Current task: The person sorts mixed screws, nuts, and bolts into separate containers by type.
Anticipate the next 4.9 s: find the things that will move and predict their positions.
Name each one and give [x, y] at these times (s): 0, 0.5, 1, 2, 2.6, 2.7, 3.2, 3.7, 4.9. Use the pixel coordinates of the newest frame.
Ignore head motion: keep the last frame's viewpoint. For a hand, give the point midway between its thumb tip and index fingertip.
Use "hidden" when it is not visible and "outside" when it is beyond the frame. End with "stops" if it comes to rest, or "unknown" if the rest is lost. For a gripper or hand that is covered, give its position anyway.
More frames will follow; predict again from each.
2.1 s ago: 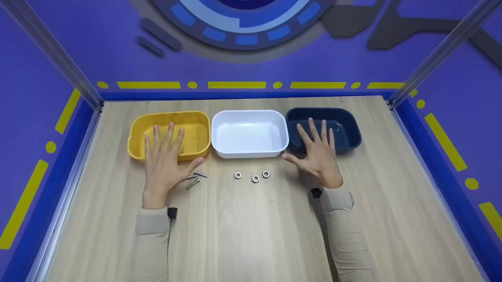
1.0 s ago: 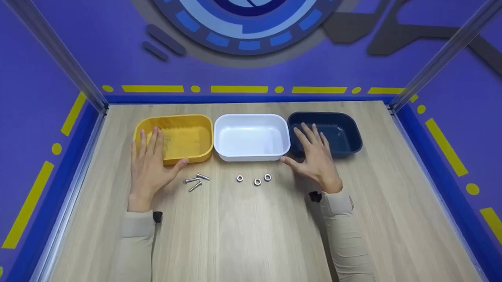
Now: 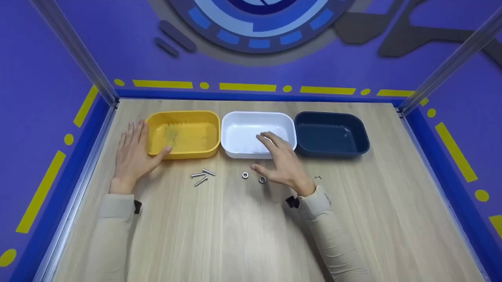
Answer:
silver bolt: [209, 172] [209, 172] [209, 172] [209, 172] [208, 171] [208, 171] [208, 170] [207, 168] [189, 136]
right hand: [257, 153] [241, 164] [227, 170] [214, 178] [213, 175] [213, 175] [215, 175] [215, 172] [197, 140]

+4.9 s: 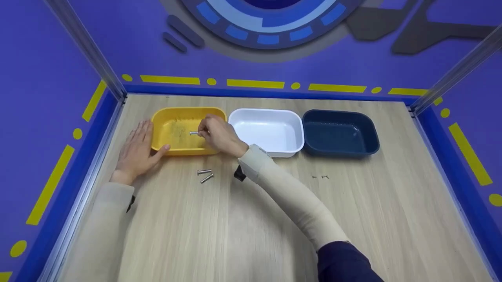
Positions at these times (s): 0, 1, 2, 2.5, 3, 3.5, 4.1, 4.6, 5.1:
silver bolt: [195, 133] [193, 117] [202, 121] [204, 121] stops
right hand: [203, 136] [197, 118] [198, 124] [200, 136] [203, 150] [209, 167] [212, 180] stops

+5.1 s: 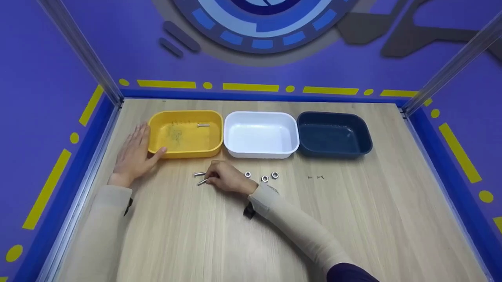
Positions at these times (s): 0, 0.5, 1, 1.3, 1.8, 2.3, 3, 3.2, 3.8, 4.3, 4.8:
silver bolt: [204, 181] [202, 171] [197, 159] [192, 149] [189, 137] [190, 126] [195, 129] stops
right hand: [210, 184] [209, 173] [203, 162] [199, 153] [196, 140] [197, 129] [199, 125] [199, 127] [204, 138] [206, 149] [206, 160]

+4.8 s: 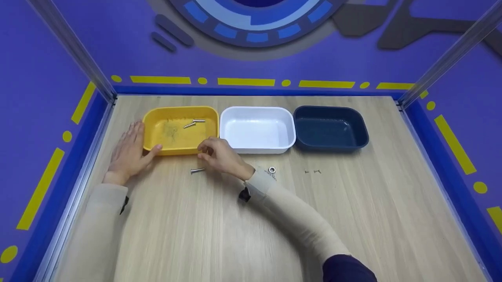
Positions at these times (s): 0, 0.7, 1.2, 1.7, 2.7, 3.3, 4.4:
silver bolt: [198, 170] [196, 171] [197, 171] [197, 171] [197, 168] [194, 168] [181, 133]
right hand: [202, 156] [202, 169] [202, 174] [201, 175] [201, 172] [200, 171] [186, 137]

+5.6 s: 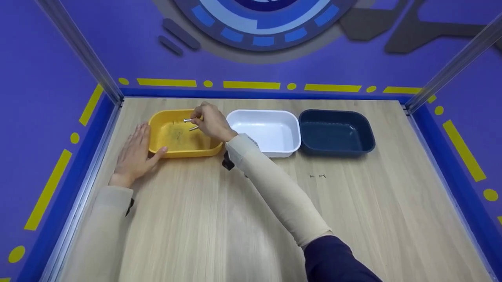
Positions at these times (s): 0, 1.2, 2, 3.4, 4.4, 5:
silver bolt: [191, 120] [204, 130] stops
right hand: [197, 124] [204, 124] [225, 126] [270, 151] [278, 171] [277, 178]

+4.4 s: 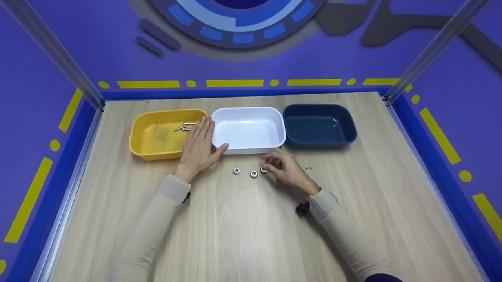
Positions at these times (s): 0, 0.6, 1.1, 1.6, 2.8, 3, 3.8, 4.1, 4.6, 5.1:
silver hex nut: [264, 169] [264, 169] [264, 168] [262, 168] [257, 157] [256, 153] [251, 135] [247, 128] [245, 119] [244, 115]
right hand: [265, 166] [265, 173] [265, 174] [262, 174] [258, 162] [257, 158] [252, 140] [249, 133] [247, 125] [246, 119]

